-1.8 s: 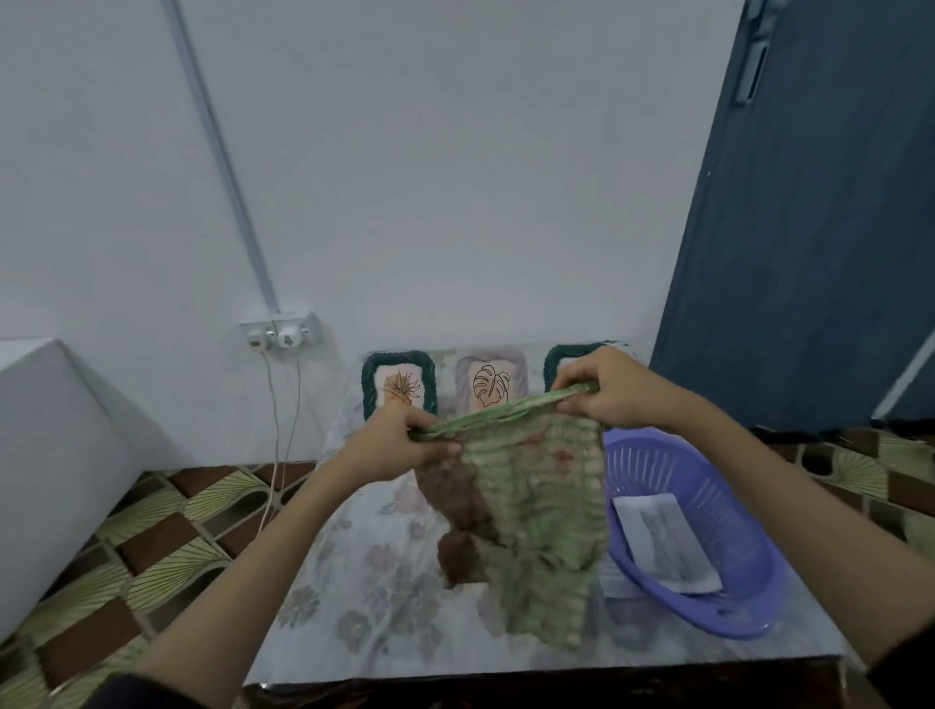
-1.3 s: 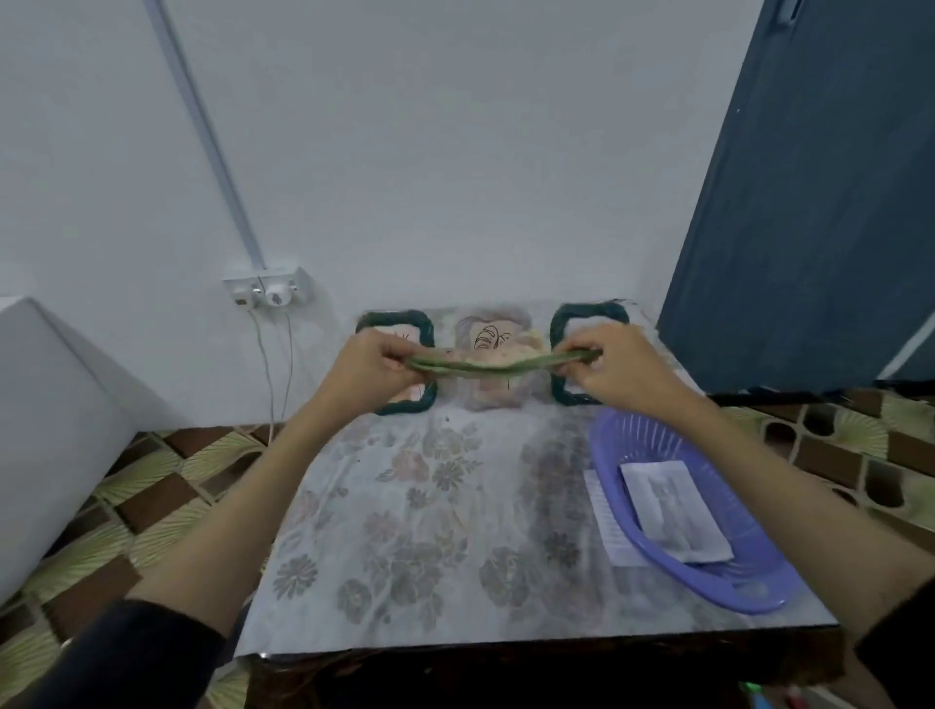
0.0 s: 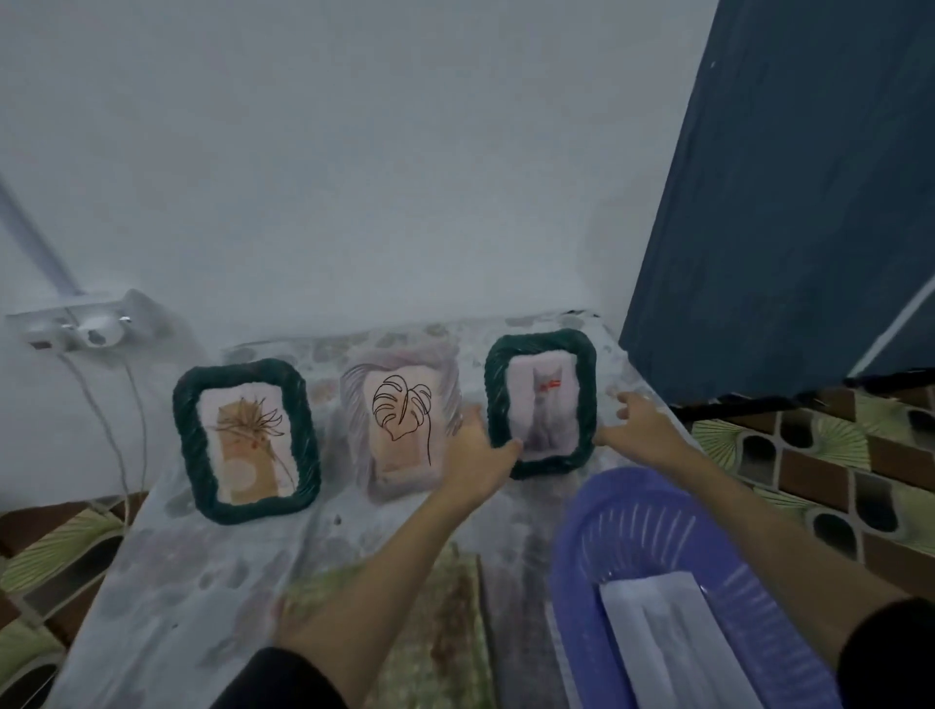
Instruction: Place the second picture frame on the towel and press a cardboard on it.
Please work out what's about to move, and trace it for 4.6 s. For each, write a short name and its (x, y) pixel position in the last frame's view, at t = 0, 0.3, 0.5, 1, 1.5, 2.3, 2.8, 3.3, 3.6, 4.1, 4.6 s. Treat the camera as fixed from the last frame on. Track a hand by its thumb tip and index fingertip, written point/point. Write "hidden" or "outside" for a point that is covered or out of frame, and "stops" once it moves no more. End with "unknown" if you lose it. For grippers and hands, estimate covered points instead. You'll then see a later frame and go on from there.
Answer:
green woven picture frame: (541, 403) (540, 402) (538, 400) (350, 600) outside outside stops
cat picture print: (542, 405) (543, 405) (541, 401) (341, 596) outside hidden hidden hidden hidden hidden hidden
left hand: (516, 438)/(496, 410) (520, 436)/(493, 406) (507, 427)/(486, 402) (258, 635)/(279, 512) outside outside outside outside outside outside outside
right hand: (587, 437)/(614, 393) (581, 441)/(581, 401) (585, 426)/(579, 388) (629, 632)/(522, 588) outside outside outside outside outside outside outside

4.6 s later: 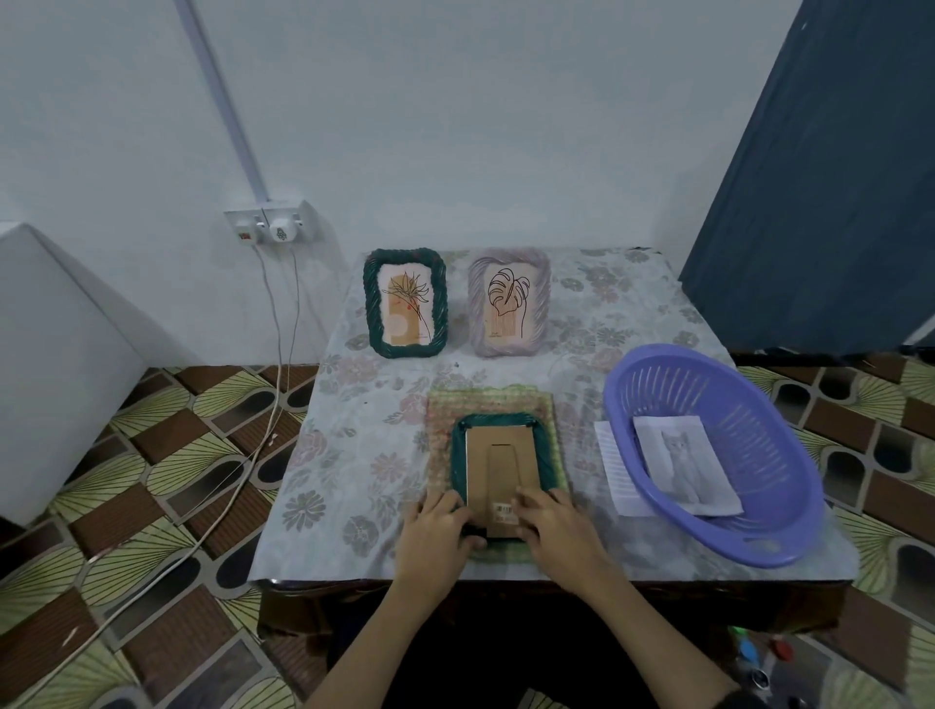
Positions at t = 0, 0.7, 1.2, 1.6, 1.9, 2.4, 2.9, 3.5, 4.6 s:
brown cardboard frame backing: (501, 478) (501, 478) (501, 478) (501, 478) (501, 478) (501, 477) (504, 442) (522, 447) (521, 450)
cat picture print: hidden hidden hidden hidden hidden hidden hidden (565, 456) (655, 472)
left hand: (486, 529)/(474, 508) (500, 487)/(490, 435) (502, 498)/(500, 438) (504, 490)/(461, 434) (500, 490)/(468, 437) (498, 492)/(462, 442) (470, 444)/(459, 426) (483, 444)/(478, 441) (491, 445)/(488, 444)
right hand: (518, 520)/(508, 502) (502, 521)/(514, 515) (538, 453)/(535, 443) (491, 439)/(475, 425) (487, 460)/(485, 451) (532, 462)/(540, 450) (532, 446)/(534, 449) (565, 431)/(579, 444) (692, 450)/(688, 463)

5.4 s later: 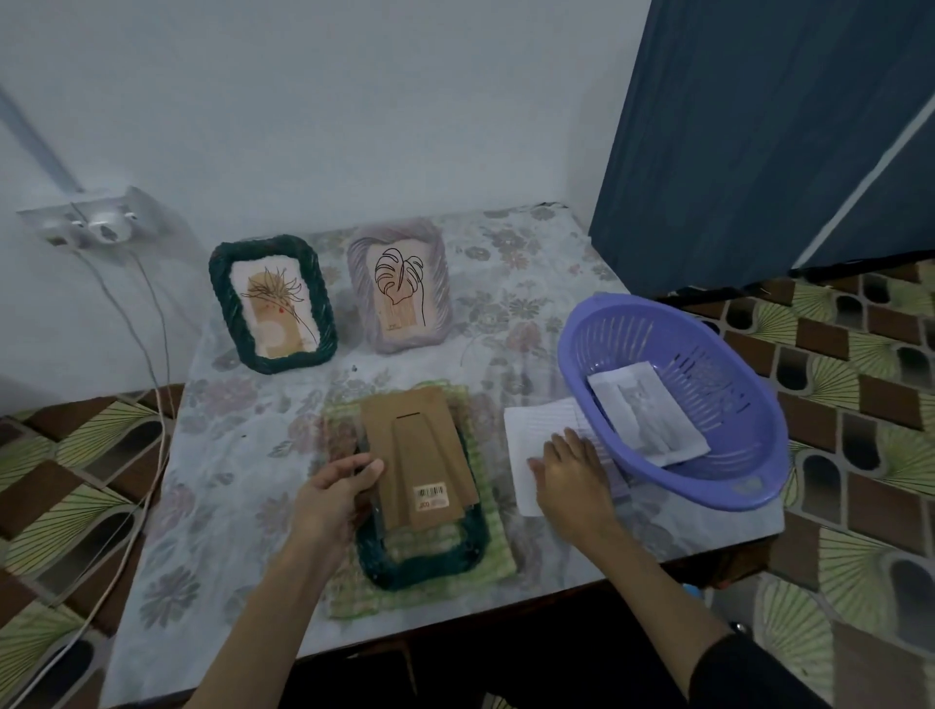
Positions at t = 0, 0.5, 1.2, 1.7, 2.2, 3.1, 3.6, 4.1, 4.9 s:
brown cardboard frame backing: (418, 458) (422, 463) (359, 498) (271, 484) (249, 534) stops
cat picture print: (552, 456) (527, 462) stops
clear plastic pane: (358, 468) (357, 476) (193, 528) (43, 575) (165, 552) (413, 492) (413, 495) stops
grey cat sketch print: (647, 414) (647, 414) (647, 414) (647, 414) (647, 414) (647, 414) (647, 414) (647, 414) (620, 442)
purple plastic basket: (673, 399) (677, 402) (634, 434) (634, 434) (634, 434) (634, 434) (634, 434) (634, 434) (628, 439)
left hand: (384, 459)/(379, 455) (386, 467)/(382, 463) (303, 513)/(296, 507) (8, 619)/(4, 616) (112, 577)/(107, 576) (378, 528)/(367, 494) (379, 532)/(378, 503) (402, 498)/(405, 481) (564, 476)/(562, 477)
right hand: (541, 489)/(559, 478) (633, 483)/(638, 467) (394, 511)/(414, 536) (311, 494)/(301, 518) (291, 512)/(297, 552) (450, 499)/(448, 508) (450, 504)/(451, 490) (486, 461)/(485, 457) (661, 447)/(664, 446)

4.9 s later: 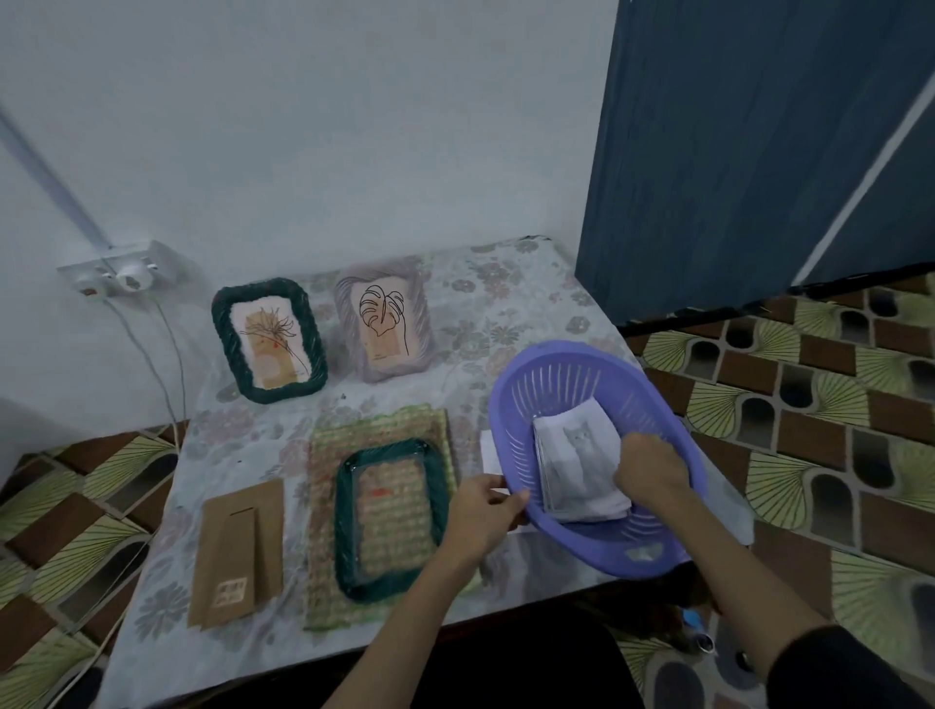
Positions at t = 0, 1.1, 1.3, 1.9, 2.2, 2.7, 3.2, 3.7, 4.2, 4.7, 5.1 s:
brown cardboard frame backing: (238, 553) (238, 553) (238, 553) (238, 553) (238, 553) (244, 549) (242, 549) (363, 499) (392, 511) (392, 518) (387, 519)
grey cat sketch print: (583, 458) (361, 491) (365, 508) (356, 517) (355, 518) (295, 517) (295, 517) (295, 517) hidden hidden hidden
left hand: (524, 491)/(522, 492) (355, 509)/(358, 494) (355, 532)/(349, 514) (354, 542)/(353, 522) (361, 555)/(357, 527) (198, 554)/(199, 553) (187, 588)/(190, 568) (319, 533)/(315, 519) (350, 541)/(351, 526) (357, 548)/(352, 514) (351, 545)/(360, 502)
right hand: (624, 462)/(626, 461) (414, 509)/(426, 521) (417, 523)/(436, 538) (415, 525)/(432, 524) (424, 526)/(432, 520) (287, 540)/(297, 539) (267, 559)/(281, 537) (393, 506)/(395, 502) (429, 525)/(427, 510) (430, 529)/(425, 519) (435, 532)/(424, 531)

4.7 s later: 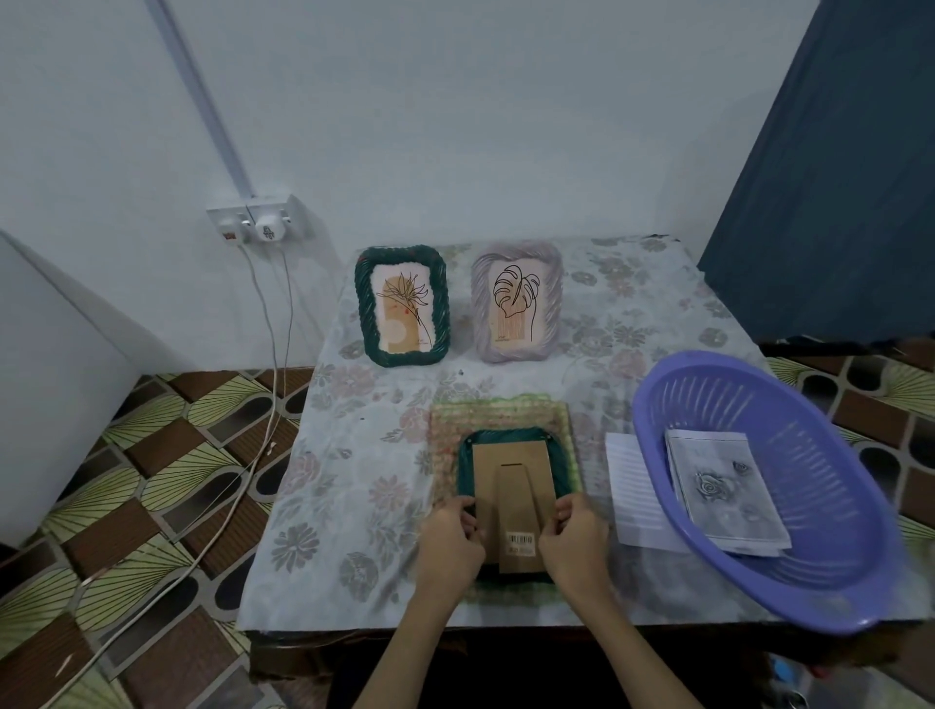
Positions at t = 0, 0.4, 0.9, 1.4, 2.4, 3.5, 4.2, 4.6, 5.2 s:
left hand: (477, 528)/(470, 492) (476, 523)/(483, 482) (502, 515)/(481, 488) (496, 522)/(484, 491) (499, 553)/(487, 487) (511, 532)/(504, 462) (515, 533)/(479, 461) (509, 530)/(480, 458) (509, 530)/(478, 458)
right hand: (554, 523)/(552, 513) (559, 528)/(557, 526) (565, 537)/(563, 530) (564, 554)/(549, 530) (524, 540)/(527, 534) (558, 454)/(541, 436) (493, 456)/(475, 431) (493, 453)/(475, 435) (495, 449)/(483, 443)

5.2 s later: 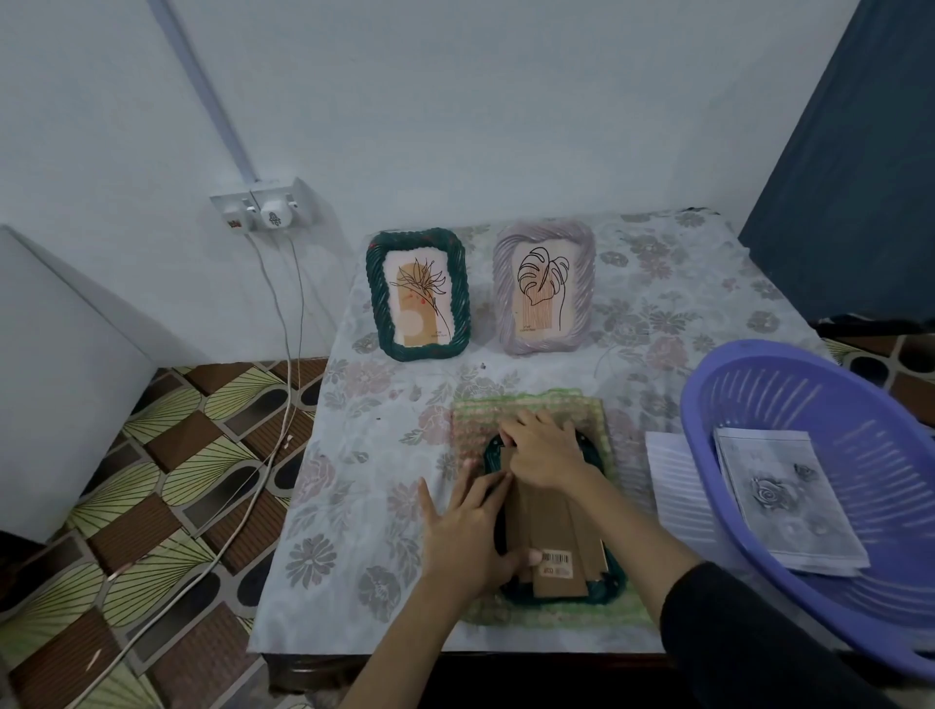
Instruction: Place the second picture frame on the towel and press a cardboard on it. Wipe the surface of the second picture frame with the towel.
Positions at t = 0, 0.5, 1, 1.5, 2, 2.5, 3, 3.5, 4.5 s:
green checked towel: (538, 506) (538, 506) (538, 506) (538, 506) (538, 506) (547, 503) (517, 506) (506, 526) outside
green woven picture frame: (551, 516) (551, 516) (551, 516) (549, 516) (492, 503) (396, 510) (359, 497) (290, 481) hidden
brown cardboard frame backing: (551, 519) (551, 519) (551, 519) (551, 519) (489, 507) hidden hidden hidden hidden
grey cat sketch print: hidden hidden hidden hidden hidden (405, 503) (364, 491) (298, 471) hidden
left hand: (543, 544)/(506, 463) (551, 549)/(508, 466) (549, 547)/(507, 468) (543, 544)/(509, 470) (471, 467)/(500, 473) (337, 461)/(413, 467) (291, 468)/(363, 463) (194, 459)/(290, 434) unknown
right hand: (525, 453)/(511, 447) (520, 450)/(499, 423) (542, 494)/(519, 473) (613, 516)/(621, 521) (523, 483)/(525, 503) (605, 527)/(633, 507) (502, 461)/(507, 479) (510, 533)/(517, 508) unknown

